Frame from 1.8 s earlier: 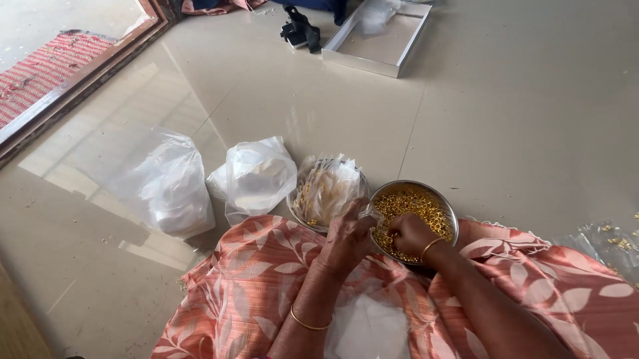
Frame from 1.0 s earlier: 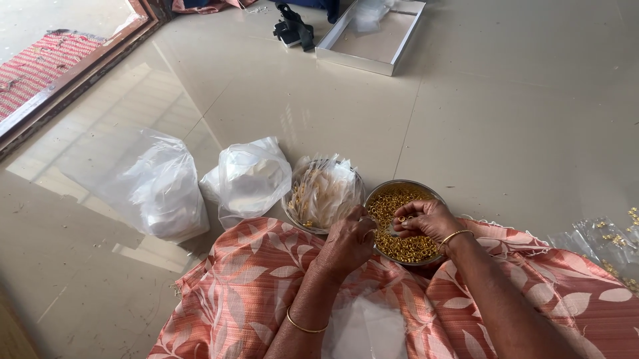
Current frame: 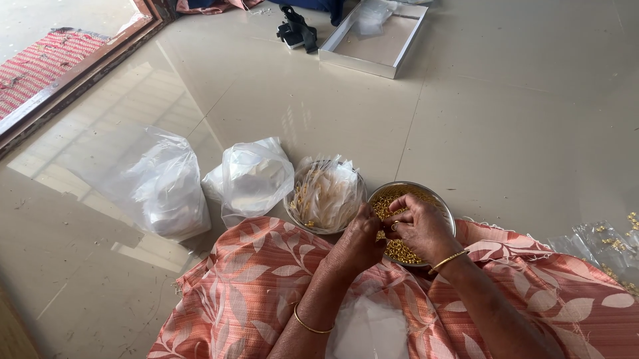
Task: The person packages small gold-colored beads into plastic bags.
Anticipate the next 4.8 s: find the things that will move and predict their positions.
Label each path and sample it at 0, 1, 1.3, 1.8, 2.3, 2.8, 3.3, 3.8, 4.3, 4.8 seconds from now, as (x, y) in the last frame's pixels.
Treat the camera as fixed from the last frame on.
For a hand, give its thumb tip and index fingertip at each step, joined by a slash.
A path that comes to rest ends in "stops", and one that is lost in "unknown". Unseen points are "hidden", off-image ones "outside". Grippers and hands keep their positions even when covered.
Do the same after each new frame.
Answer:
small clear plastic bag: (384, 233) (389, 232) (382, 237) (382, 228) (404, 212) (379, 207) (382, 205) (350, 205) hidden hidden
left hand: (383, 243)/(386, 226) (376, 227)/(394, 224) (366, 223)/(382, 220) (374, 218)/(373, 217) (363, 237)/(361, 217) (351, 227)/(339, 204) (339, 223)/(336, 203) (339, 208)/(339, 203) (337, 196)/(335, 195) (386, 274)/(378, 270)
right hand: (395, 225)/(391, 210) (392, 235)/(379, 211) (389, 236)/(387, 231) (385, 227)/(390, 230) (412, 201)/(408, 199) (390, 203)/(377, 200) (392, 196)/(379, 200) (353, 227)/(341, 211) (378, 301)/(364, 283) (404, 255)/(403, 259)

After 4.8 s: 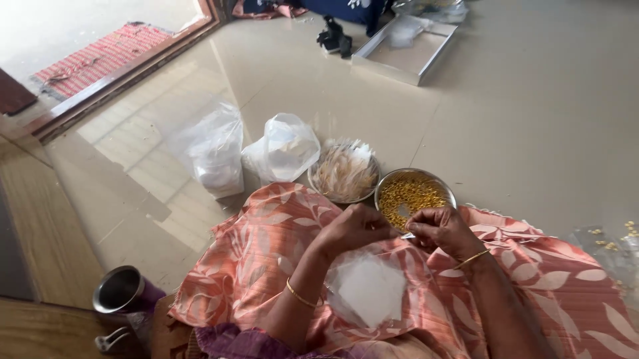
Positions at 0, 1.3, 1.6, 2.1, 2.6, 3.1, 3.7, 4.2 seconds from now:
small clear plastic bag: (403, 234) (402, 214) (399, 212) (403, 216) (402, 229) (395, 215) (401, 201) (400, 211)
left hand: (392, 235)/(385, 232) (391, 211)/(390, 194) (393, 206)/(385, 196) (393, 200)/(391, 208) (391, 222)/(391, 223) (378, 201)/(382, 208) (418, 211)/(398, 218) (383, 204)/(379, 216)
right hand: (409, 225)/(409, 230) (416, 210)/(428, 229) (425, 197)/(416, 225) (414, 215)/(422, 227) (411, 217)/(424, 237) (411, 214)/(413, 220) (412, 212)/(422, 222) (419, 210)/(428, 191)

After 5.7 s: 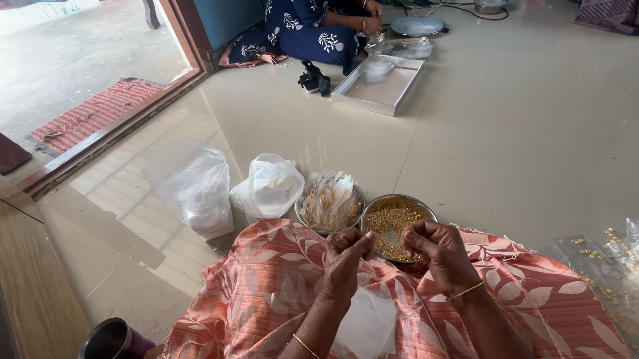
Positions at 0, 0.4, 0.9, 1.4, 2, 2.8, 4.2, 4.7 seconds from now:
small clear plastic bag: (388, 239) (388, 239) (384, 241) (383, 236) (386, 242) (384, 259) (381, 241) (386, 258)
left hand: (371, 235)/(360, 253) (371, 234)/(377, 233) (370, 235)/(371, 239) (371, 234)/(379, 230) (376, 236)/(378, 247) (377, 256)/(379, 253) (366, 231)/(368, 244) (377, 253)/(380, 244)
right hand: (408, 231)/(407, 240) (402, 240)/(407, 253) (399, 246)/(393, 249) (396, 242)/(404, 256) (396, 234)/(409, 257) (385, 248)/(397, 268) (388, 251)/(390, 261) (388, 255)/(408, 263)

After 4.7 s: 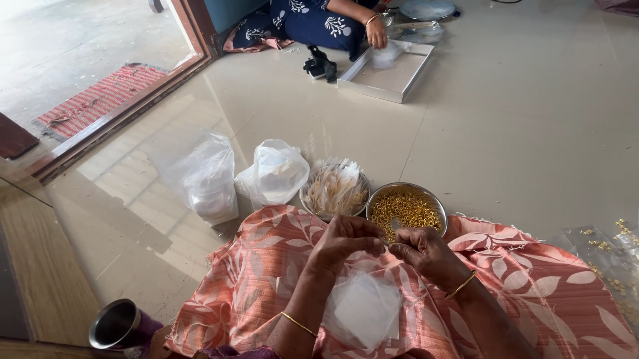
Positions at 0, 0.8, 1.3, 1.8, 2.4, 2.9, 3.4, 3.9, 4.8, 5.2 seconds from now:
small clear plastic bag: (389, 249) (389, 239) (379, 234) (350, 248) (358, 257) (354, 259) (284, 256) (284, 255) (284, 268) (284, 268)
small clear plastic bag: hidden hidden hidden hidden hidden hidden hidden (351, 272) (359, 261) (358, 265)
left hand: (381, 244)/(383, 235) (383, 234)/(384, 226) (375, 217)/(370, 231) (344, 234)/(334, 259) (357, 248)/(356, 241) (350, 250)/(346, 255) (321, 260)/(305, 262) (328, 265)/(313, 244) (350, 247)/(350, 255) (352, 251)/(349, 261)
right hand: (391, 247)/(412, 255) (392, 239)/(404, 252) (390, 245)/(388, 254) (368, 287)/(369, 281) (365, 256)/(376, 265) (362, 271)/(362, 271) (362, 282)/(366, 269) (368, 269)/(369, 268) (365, 252)/(375, 261) (364, 248)/(372, 270)

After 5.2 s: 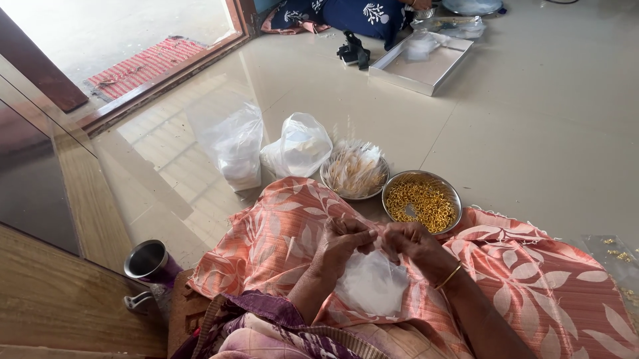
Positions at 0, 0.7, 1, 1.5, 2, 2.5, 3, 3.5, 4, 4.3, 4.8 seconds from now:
small clear plastic bag: (377, 245) (306, 238) (305, 236) hidden hidden hidden hidden hidden hidden hidden hidden
small clear plastic bag: hidden hidden (370, 256) (380, 247) (364, 236) (381, 240) (378, 241) (386, 245) stops
left hand: (373, 233)/(369, 243) (332, 274)/(329, 245) (356, 242)/(348, 240) (368, 243)/(368, 245) (357, 215)/(352, 232) (370, 228)/(375, 228) (371, 228)/(366, 239) (379, 242)/(379, 238) (372, 224)/(368, 241) (373, 227)/(377, 231) (373, 234)/(371, 237)
right hand: (385, 231)/(390, 254) (381, 271)/(385, 266) (387, 259)/(387, 259) (394, 239)/(394, 248) (394, 238)/(382, 237) (387, 234)/(401, 248) (390, 241)/(388, 245) (391, 235)/(399, 247) (391, 235)/(385, 246) (384, 240)/(386, 248) (388, 235)/(396, 249)

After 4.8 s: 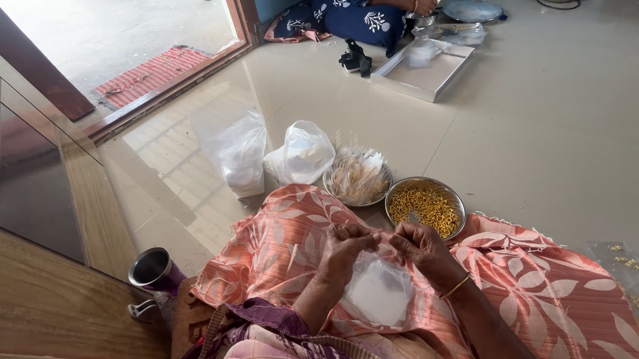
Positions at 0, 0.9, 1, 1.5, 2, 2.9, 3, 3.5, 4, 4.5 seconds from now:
small clear plastic bag: (384, 246) (388, 247) (388, 247) (385, 244) (389, 243) (402, 231) (413, 218) (409, 192) (399, 200) (400, 204)
left hand: (375, 236)/(373, 239) (380, 246)/(383, 246) (380, 245)/(380, 245) (376, 233)/(355, 236) (398, 247)/(373, 239) (385, 232)/(389, 228) (394, 231)/(404, 227) (402, 182)/(410, 183) (394, 196)/(401, 198) (399, 207)/(400, 201)
right hand: (390, 236)/(398, 250) (392, 237)/(404, 250) (391, 237)/(400, 250) (393, 246)/(397, 252) (395, 232)/(395, 243) (417, 231)/(422, 233) (428, 222)/(433, 225) (435, 212)/(431, 204) (418, 223)/(414, 221) (436, 198)/(423, 188)

